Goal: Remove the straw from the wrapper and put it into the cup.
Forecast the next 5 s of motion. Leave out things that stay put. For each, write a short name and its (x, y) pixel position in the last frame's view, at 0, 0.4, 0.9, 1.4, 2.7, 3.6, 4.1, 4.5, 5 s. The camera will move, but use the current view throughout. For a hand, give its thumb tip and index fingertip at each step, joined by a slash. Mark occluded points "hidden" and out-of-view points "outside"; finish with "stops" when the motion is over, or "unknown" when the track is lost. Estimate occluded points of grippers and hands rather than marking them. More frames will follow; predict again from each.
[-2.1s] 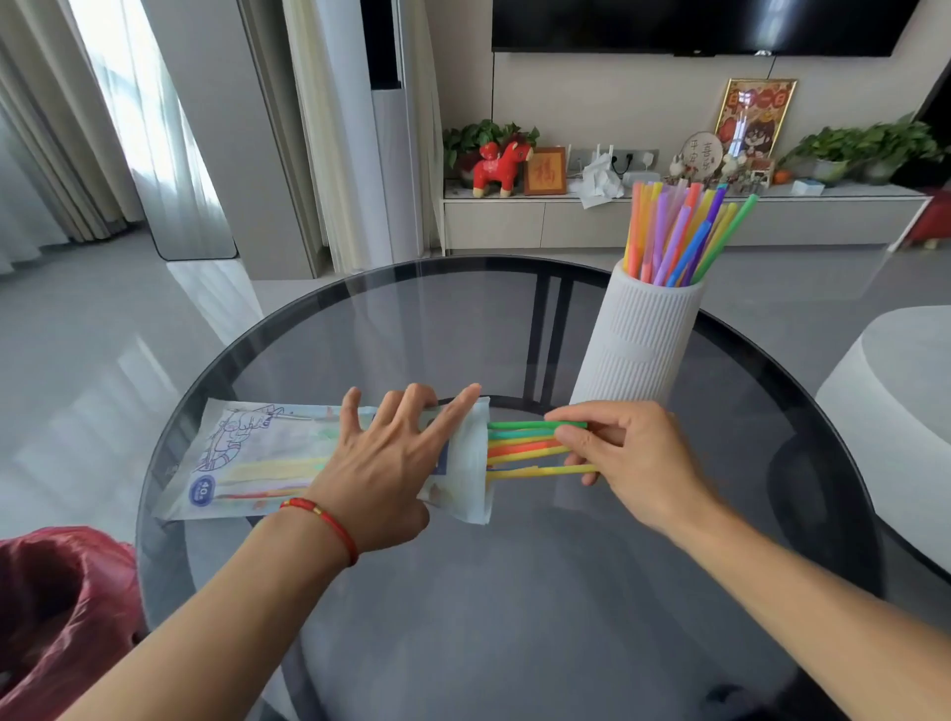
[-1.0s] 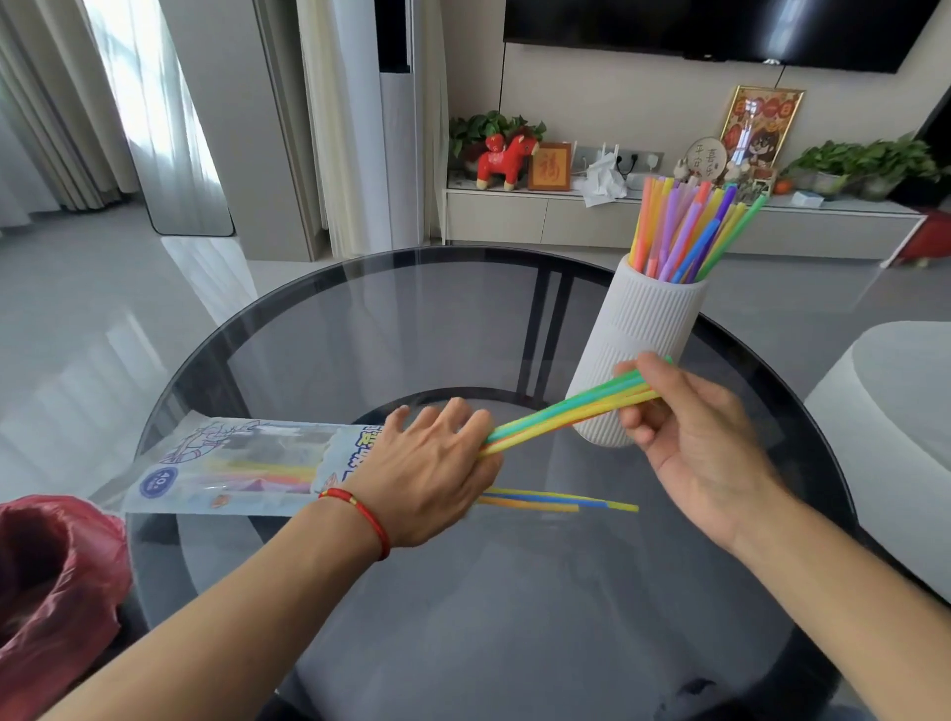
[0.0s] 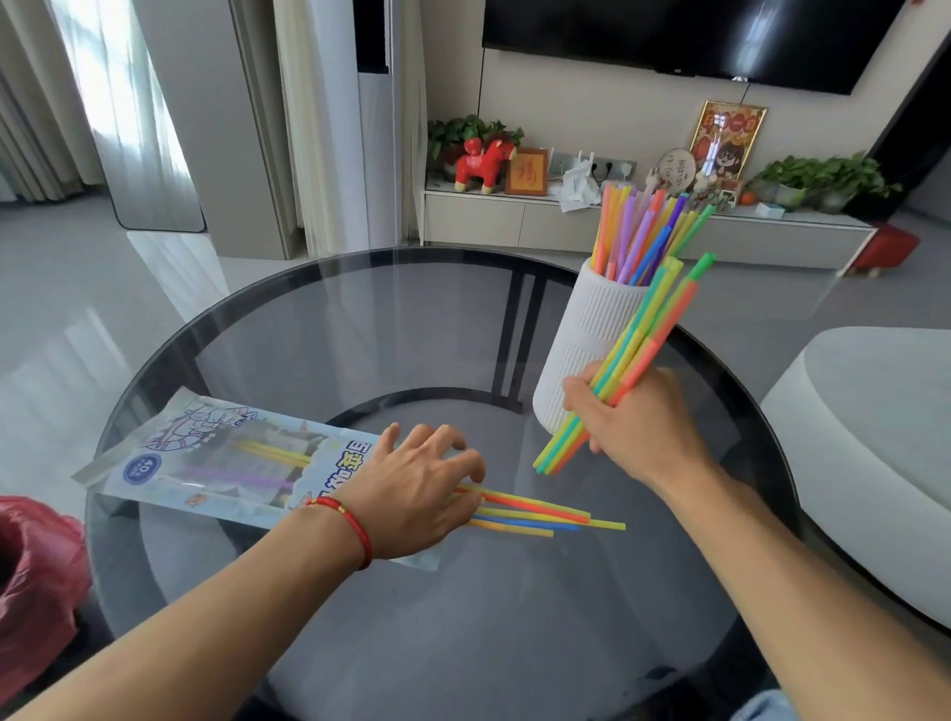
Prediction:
light blue plastic straw wrapper: (270, 471) (270, 471) (270, 471) (270, 471) (270, 471) (301, 418) (280, 477) (281, 473) (263, 476)
bunch of green, yellow and orange straws: (621, 366) (804, 273) (768, 116) (676, 163) hidden hidden hidden hidden hidden
bunch of blue, yellow and orange straws: (468, 505) (468, 505) (468, 505) (468, 505) (468, 505) (460, 458) (469, 467) (536, 429) (708, 351)
left hand: (483, 496)/(479, 476) (487, 474)/(492, 428) (483, 475)/(493, 408) (483, 470)/(493, 408) (415, 586)/(466, 420) (446, 527)/(483, 416) (463, 542)/(473, 438) (478, 447)/(458, 449) (471, 488)/(471, 450)
right hand: (577, 374)/(592, 411) (741, 246)/(715, 273) (664, 172)/(677, 213) (626, 147)/(660, 178) (558, 461)/(562, 454) (502, 473)/(521, 497) (563, 461)/(557, 488) (697, 390)/(590, 434) (619, 355)/(599, 393)

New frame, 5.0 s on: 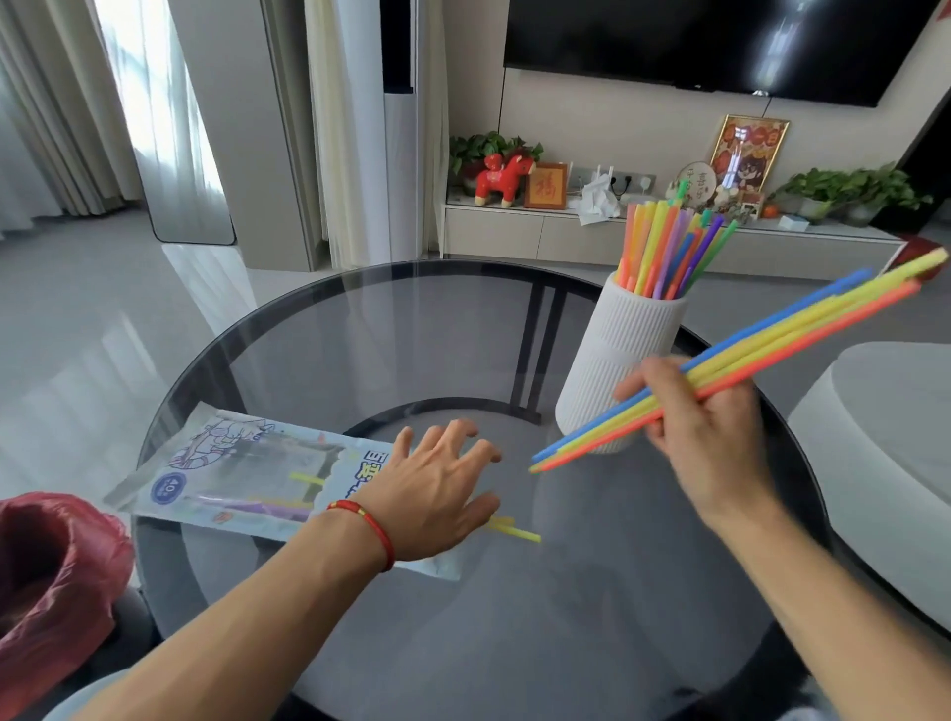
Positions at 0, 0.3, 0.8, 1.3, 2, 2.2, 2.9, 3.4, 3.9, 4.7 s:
light blue plastic straw wrapper: (294, 483) (294, 483) (294, 483) (294, 483) (294, 483) (294, 483) (294, 483) (294, 483) (294, 483) (347, 301)
bunch of blue, yellow and orange straws: (736, 361) (639, 363) (836, 269) (885, 98) (749, 119) (725, 147) (692, 199) hidden hidden hidden
bunch of yellow and purple straws: (334, 513) (334, 513) (334, 513) (334, 513) (334, 513) (334, 513) (334, 513) (334, 513) (334, 513) (399, 415)
left hand: (495, 494)/(495, 457) (501, 497)/(502, 458) (542, 462)/(543, 433) (524, 445)/(527, 411) (523, 442)/(528, 410) (521, 442)/(525, 410) (521, 441)/(523, 406) (519, 445)/(521, 410) (453, 586)/(511, 437) (489, 421)/(538, 398)
right hand: (643, 366)/(624, 403) (593, 384)/(603, 427) (703, 283)/(675, 330) (747, 157)/(703, 215) (692, 151)/(729, 208) (664, 192)/(689, 239) (683, 119)/outside (652, 222)/(650, 208) (546, 476)/(554, 483) (501, 457)/(474, 475)

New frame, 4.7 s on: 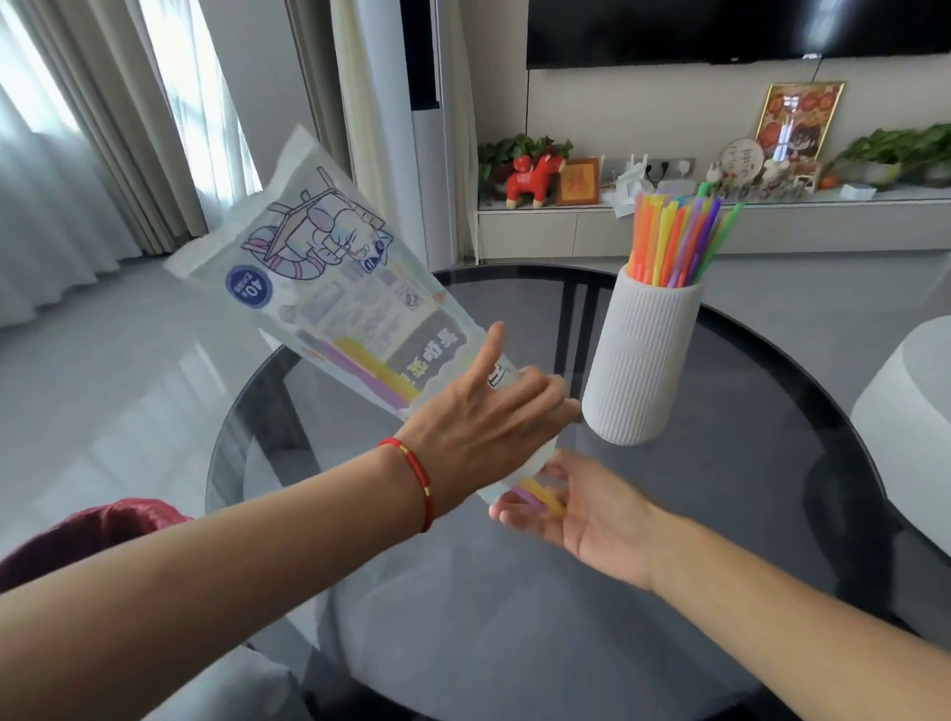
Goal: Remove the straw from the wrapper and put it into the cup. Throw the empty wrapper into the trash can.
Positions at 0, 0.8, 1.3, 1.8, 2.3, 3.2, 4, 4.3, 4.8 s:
light blue plastic straw wrapper: (371, 315) (375, 465) (371, 477) (371, 477) (371, 477) (371, 477) (371, 477) (341, 464) (60, 591)
bunch of yellow and purple straws: (423, 416) (673, 403) (707, 363) (735, 304) (789, 79) (651, 199) hidden hidden hidden
left hand: (505, 418)/(558, 395) (562, 474)/(540, 453) (551, 491)/(549, 460) (554, 467)/(561, 434) (544, 458)/(552, 426) (539, 444)/(546, 409) (448, 540)/(445, 483) (353, 526)/(331, 466) outside
right hand: (528, 454)/(503, 472) (721, 355)/(711, 361) (665, 369)/(666, 380) (693, 317)/(684, 330) (738, 140)/(738, 165) (662, 140)/(709, 27) (463, 494)/(495, 443) (407, 473)/(417, 480) (61, 566)/(52, 600)

